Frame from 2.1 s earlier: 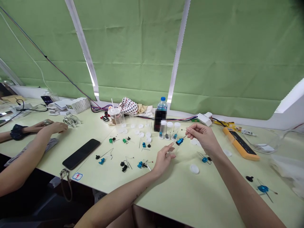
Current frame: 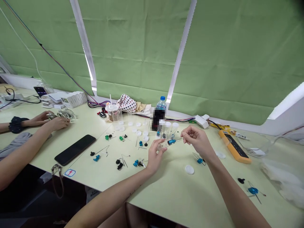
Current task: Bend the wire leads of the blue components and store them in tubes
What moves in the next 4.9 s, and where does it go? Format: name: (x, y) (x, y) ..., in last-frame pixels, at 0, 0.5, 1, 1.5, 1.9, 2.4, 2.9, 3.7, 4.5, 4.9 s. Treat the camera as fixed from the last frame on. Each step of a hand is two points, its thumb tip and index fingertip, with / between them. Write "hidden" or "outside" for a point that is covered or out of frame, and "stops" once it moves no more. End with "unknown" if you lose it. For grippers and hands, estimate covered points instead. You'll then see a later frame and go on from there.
blue component with wire leads: (171, 142) (169, 140) (167, 145) (174, 156) (175, 160) (173, 158) (173, 157) (173, 154) (174, 158) (174, 159)
clear plastic tube: (168, 142) (168, 143) (168, 144) (175, 153) (177, 156) (175, 155) (175, 154) (175, 149) (180, 153) (179, 155)
white tube cap: (190, 169) (190, 169) (190, 169) (190, 169) (190, 169) (190, 169) (190, 169) (190, 169) (187, 147) (186, 150)
left hand: (166, 148)/(166, 140) (164, 147)/(164, 140) (165, 149)/(166, 142) (174, 161)/(174, 153) (176, 163)/(177, 155) (174, 160)/(176, 154) (175, 161)/(174, 154) (174, 157)/(172, 149) (177, 161)/(176, 151) (177, 164)/(177, 153)
right hand: (182, 133)/(185, 137) (181, 137)/(182, 141) (177, 140)/(181, 144) (181, 145)/(182, 150) (183, 154)/(185, 161) (180, 154)/(178, 157) (181, 153)/(177, 154) (189, 173)/(182, 160) (191, 150)/(185, 143) (190, 153)/(183, 146)

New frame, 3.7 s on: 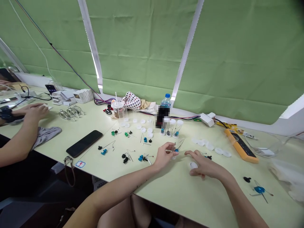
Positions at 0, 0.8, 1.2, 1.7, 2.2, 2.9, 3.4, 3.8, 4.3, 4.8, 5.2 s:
blue component with wire leads: (177, 150) (178, 154) (178, 155) (177, 160) hidden hidden hidden hidden hidden hidden hidden
clear plastic tube: (179, 146) (184, 149) (183, 151) (182, 156) (182, 157) (177, 155) (176, 156) (167, 143) (151, 124) (173, 122) (170, 123)
white tube cap: (193, 165) (192, 143) (190, 146) (189, 153) (188, 155) (179, 150) (176, 150) (168, 137) (151, 117) (175, 113) (173, 115)
left hand: (178, 153)/(176, 145) (181, 157)/(180, 148) (180, 160)/(180, 149) (181, 163)/(184, 154) (181, 166)/(183, 158) (181, 166)/(180, 162) (179, 166)/(180, 159) (171, 148)/(167, 136) (157, 126)/(152, 114) (175, 122)/(178, 114) (174, 123)/(176, 117)
right hand: (193, 169)/(186, 157) (195, 146)/(190, 140) (194, 149)/(187, 142) (194, 157)/(186, 151) (189, 159)/(187, 154) (184, 155)/(179, 148) (178, 152)/(181, 155) (177, 125)/(176, 122) (179, 124)/(177, 117) (190, 127)/(187, 123) (186, 126)/(184, 121)

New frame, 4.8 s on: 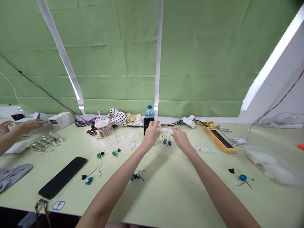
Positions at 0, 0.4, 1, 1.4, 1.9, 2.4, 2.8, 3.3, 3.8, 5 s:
clear plastic tube: (157, 132) (156, 133) (154, 135) (153, 136) (152, 136) (153, 136) (149, 136) stops
white tube cap: (158, 124) (157, 125) (156, 128) (155, 130) (155, 129) (155, 129) (149, 129) stops
round blue component: (193, 161) (193, 161) (193, 161) (193, 161) (193, 161) (193, 161) (193, 161) (193, 161) (194, 160) (182, 177)
small black component: (198, 158) (198, 158) (198, 158) (198, 158) (198, 158) (198, 158) (198, 158) (198, 158) (197, 158) (180, 169)
left hand: (159, 131)/(161, 123) (160, 133)/(161, 127) (159, 134)/(157, 129) (155, 135)/(156, 128) (156, 134)/(157, 125) (156, 132)/(158, 124) (181, 180)/(181, 158) unknown
right hand: (175, 133)/(171, 130) (171, 133)/(169, 128) (170, 134)/(166, 126) (167, 134)/(162, 128) (167, 134)/(163, 127) (167, 135)/(164, 126) (192, 120)/(189, 117) (196, 152)/(193, 153) (194, 153)/(191, 155) (180, 162)/(180, 167)

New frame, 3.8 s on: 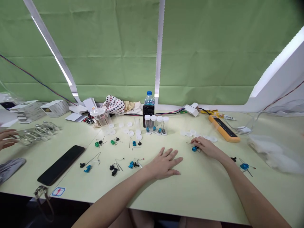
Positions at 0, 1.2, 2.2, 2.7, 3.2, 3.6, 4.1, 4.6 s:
round blue component: (194, 149) (182, 166) (169, 163) (169, 155) (164, 145) (161, 147) (170, 156) (171, 156)
small black component: (198, 147) (180, 158) (179, 157) stops
bent metal wire lead: (190, 144) hidden (171, 165) (171, 165) (169, 162) (171, 151) (174, 149) (174, 148)
bent metal wire lead: hidden (190, 169) (181, 165) stops
left hand: (180, 175)/(184, 159) (179, 165)/(178, 156) (169, 165)/(175, 165) (172, 160)/(172, 156) (166, 147)/(167, 145) (166, 148)/(165, 148) (174, 161)/(173, 157) (175, 161)/(174, 156)
right hand: (195, 142)/(192, 144) (180, 151)/(180, 157) (180, 159)/(178, 158) (180, 151)/(177, 152) (172, 156)/(172, 158) (177, 149)/(175, 151) (179, 147)/(179, 150) (180, 147)/(180, 150)

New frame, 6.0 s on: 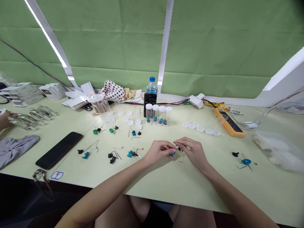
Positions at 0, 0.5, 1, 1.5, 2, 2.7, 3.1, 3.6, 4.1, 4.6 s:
round blue component: (172, 154) (168, 144) (169, 148) (168, 148) (166, 143) (166, 141) (167, 148) stops
bent metal wire lead: (175, 147) (167, 136) (171, 138) (170, 141) (167, 134) (168, 135) (169, 141) stops
bent metal wire lead: (182, 158) (182, 158) (182, 158) (182, 158) (182, 158) (182, 158) (182, 160) (183, 156) (183, 152) (184, 147)
left hand: (176, 152)/(177, 151) (168, 138)/(168, 141) (171, 142)/(170, 146) (170, 143)/(167, 145) (167, 138)/(166, 141) (169, 145)/(167, 141) (169, 151)/(169, 147) (175, 158)/(174, 156) (173, 153)/(171, 155) (175, 170)/(172, 173)
right hand: (179, 144)/(174, 145) (177, 144)/(177, 148) (174, 145)/(173, 148) (177, 150)/(172, 151) (180, 152)/(176, 157) (182, 145)/(178, 146) (186, 157)/(186, 160) (184, 159)/(185, 164) (188, 152)/(188, 157) (184, 149)/(182, 151)

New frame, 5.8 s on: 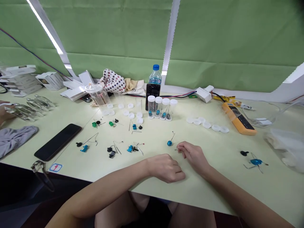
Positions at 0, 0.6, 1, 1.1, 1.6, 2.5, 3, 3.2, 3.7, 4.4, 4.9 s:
bent metal wire lead: (172, 136) (172, 136) (172, 136) (172, 136) (173, 136) (173, 137) (171, 130) (174, 131) (175, 132) (176, 135) (176, 136)
bent metal wire lead: (178, 149) (178, 149) (178, 149) (178, 149) (179, 149) (178, 146) (179, 142) (179, 142) (179, 143) stops
left hand: (177, 172)/(174, 175) (177, 171)/(174, 175) (180, 171)/(175, 173) (180, 164)/(177, 165) (166, 139)/(167, 136) (174, 148)/(172, 144) (174, 144)/(174, 135) (176, 145)/(176, 138) (177, 146)/(177, 141) (176, 147)/(177, 143) (177, 149)/(177, 144)
right hand: (181, 147)/(179, 152) (181, 148)/(179, 152) (182, 148)/(178, 152) (182, 148)/(178, 151) (184, 149)/(184, 153) (183, 147)/(183, 151) (186, 146)/(183, 147) (186, 146)/(182, 147) (186, 147)/(182, 147) stops

